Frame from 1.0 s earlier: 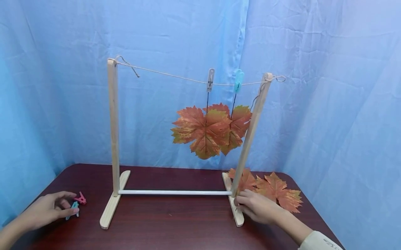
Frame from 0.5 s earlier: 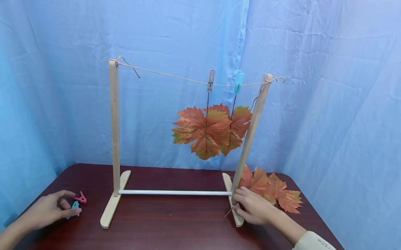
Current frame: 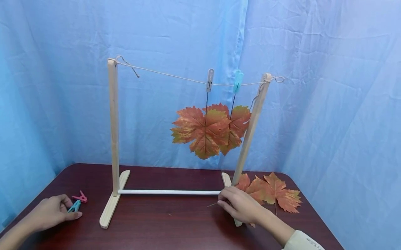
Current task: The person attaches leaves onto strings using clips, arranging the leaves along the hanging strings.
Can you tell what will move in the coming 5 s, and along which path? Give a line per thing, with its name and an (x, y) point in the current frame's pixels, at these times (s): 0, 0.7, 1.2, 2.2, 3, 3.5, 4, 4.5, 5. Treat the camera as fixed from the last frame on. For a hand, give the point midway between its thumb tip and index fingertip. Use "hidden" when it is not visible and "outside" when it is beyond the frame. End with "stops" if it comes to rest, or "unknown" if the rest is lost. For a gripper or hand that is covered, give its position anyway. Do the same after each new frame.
light blue clothespin: (75, 206) (81, 199) (88, 190) (120, 167) (139, 142) (144, 128) (148, 113) (153, 104) (159, 85)
orange maple leaf: (252, 193) (227, 217) (216, 217) (186, 198) (174, 178) (170, 169) (170, 158) (172, 148) (174, 142)
left hand: (83, 209) (85, 198) (95, 184) (127, 163) (146, 138) (151, 124) (155, 109) (160, 98) (166, 77)
right hand: (222, 202) (207, 195) (198, 190) (181, 168) (175, 147) (172, 137) (173, 124) (176, 112) (178, 106)

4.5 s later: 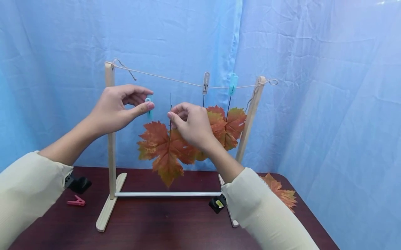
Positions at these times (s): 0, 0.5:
light blue clothespin: (150, 106) (156, 88)
left hand: (157, 101) (163, 80)

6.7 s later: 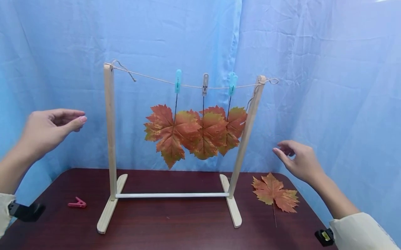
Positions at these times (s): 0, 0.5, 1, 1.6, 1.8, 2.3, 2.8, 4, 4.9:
pink clothespin: (78, 203) (78, 203) (78, 203) (81, 204) (80, 204) (81, 203) (82, 202) (82, 194) (94, 180)
orange maple leaf: (274, 193) (274, 193) (274, 193) (272, 190) (270, 190) (268, 191) (271, 193) (262, 200) (226, 220)
left hand: (91, 119) (88, 152) (90, 184) (90, 199) (87, 201) (86, 200) (87, 198) (87, 192) (99, 177)
right hand: (276, 149) (278, 172) (270, 192) (274, 205) (269, 205) (264, 208) (260, 207) (244, 201) (213, 195)

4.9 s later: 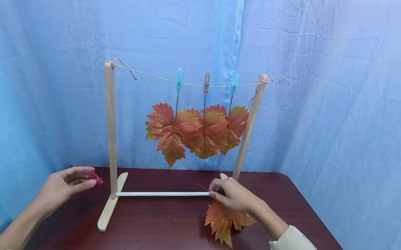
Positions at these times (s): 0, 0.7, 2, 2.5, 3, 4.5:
pink clothespin: (95, 178) (109, 166) (126, 128) (121, 111) (128, 83) (144, 71)
orange maple leaf: (227, 219) (194, 211) (157, 179) (152, 166) (147, 152) (148, 139)
left hand: (100, 175) (115, 163) (131, 125) (124, 105) (130, 79) (151, 62)
right hand: (213, 194) (188, 183) (159, 154) (155, 138) (151, 124) (151, 108)

